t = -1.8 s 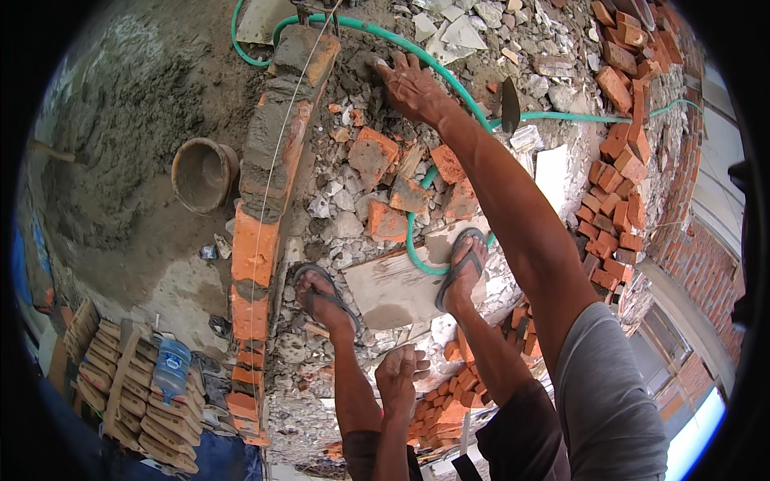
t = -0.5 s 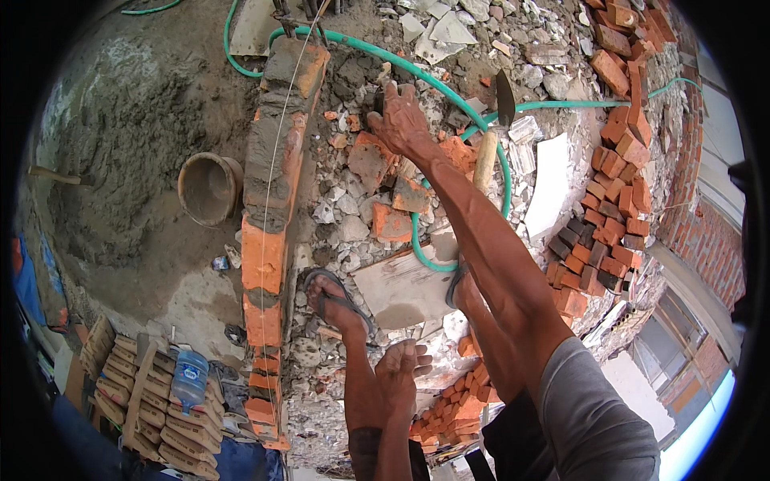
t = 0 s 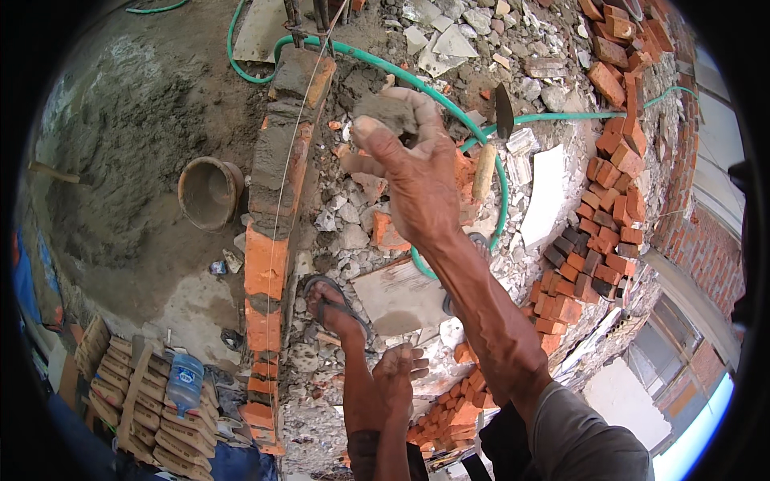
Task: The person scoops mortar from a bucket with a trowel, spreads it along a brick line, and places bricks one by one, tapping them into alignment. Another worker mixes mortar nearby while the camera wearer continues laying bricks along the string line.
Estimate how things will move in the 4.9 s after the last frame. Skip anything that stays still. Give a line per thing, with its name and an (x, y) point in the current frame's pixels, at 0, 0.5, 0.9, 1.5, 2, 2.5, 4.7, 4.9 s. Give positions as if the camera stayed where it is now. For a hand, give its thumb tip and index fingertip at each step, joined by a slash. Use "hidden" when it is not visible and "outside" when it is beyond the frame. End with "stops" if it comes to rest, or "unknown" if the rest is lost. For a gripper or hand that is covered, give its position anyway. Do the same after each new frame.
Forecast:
broken orange half brick: (463, 171) (463, 171) (463, 171) (463, 171) (463, 171) (463, 171) (451, 170) (435, 181)
right hand: (376, 139)/(385, 105) (348, 102)/(352, 73) (358, 98)/(356, 74) (379, 144)/(360, 132) (396, 89)/(400, 68) (372, 129)/(383, 104) (446, 142)/(455, 125) (443, 161)/(442, 148)

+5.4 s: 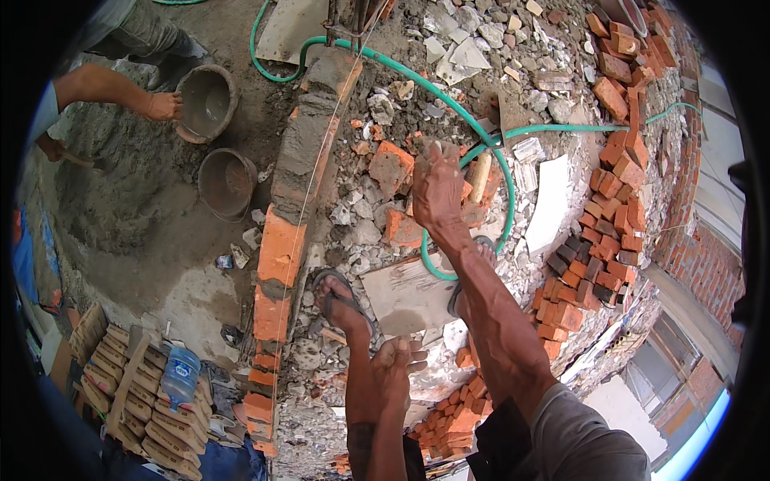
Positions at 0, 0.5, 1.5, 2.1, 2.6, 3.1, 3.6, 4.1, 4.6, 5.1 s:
broken orange half brick: hidden hidden hidden (450, 182) (450, 182) (450, 182) (450, 182) (450, 182) (426, 178) (373, 198)
left hand: (404, 340)/(410, 340) (406, 340)/(413, 340) (408, 344)/(414, 343) (410, 345)/(416, 344) (410, 348)/(418, 347) (413, 346)/(415, 343) (431, 354)/(406, 331) (415, 350)/(419, 340) (424, 350)/(428, 349) (421, 353)/(426, 350)
right hand: (419, 158)/(424, 140) (415, 155)/(405, 137) (409, 133)/(423, 136) (333, 274)/(334, 262) (360, 278)/(358, 263) (361, 308)/(361, 295) (435, 336)/(429, 330) (452, 277)/(458, 261) (427, 192)/(447, 159) (492, 165)/(494, 163)

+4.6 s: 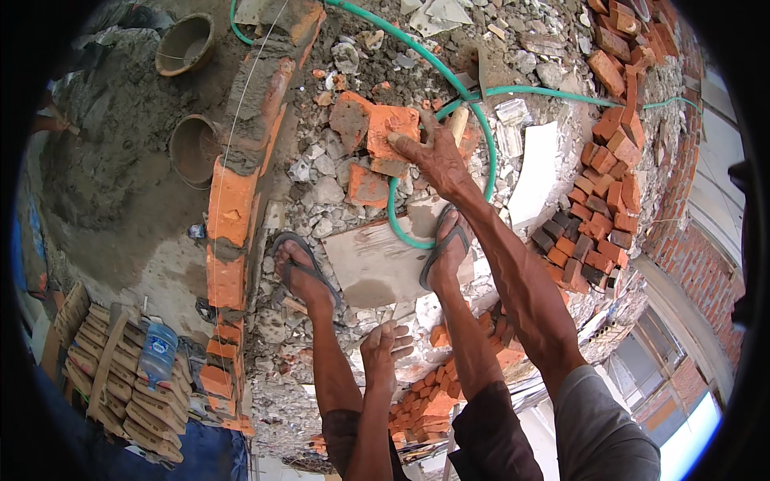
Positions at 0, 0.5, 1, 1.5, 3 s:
steel trowel with wooden handle: (476, 95) (476, 95) (484, 89) (406, 101) (467, 102)
broken orange half brick: (392, 130) (334, 152) stops
right hand: (391, 142)/(418, 112) (473, 128)/(476, 125) (451, 116)/(463, 119) (388, 157)/(404, 151) (445, 134)/(460, 140)

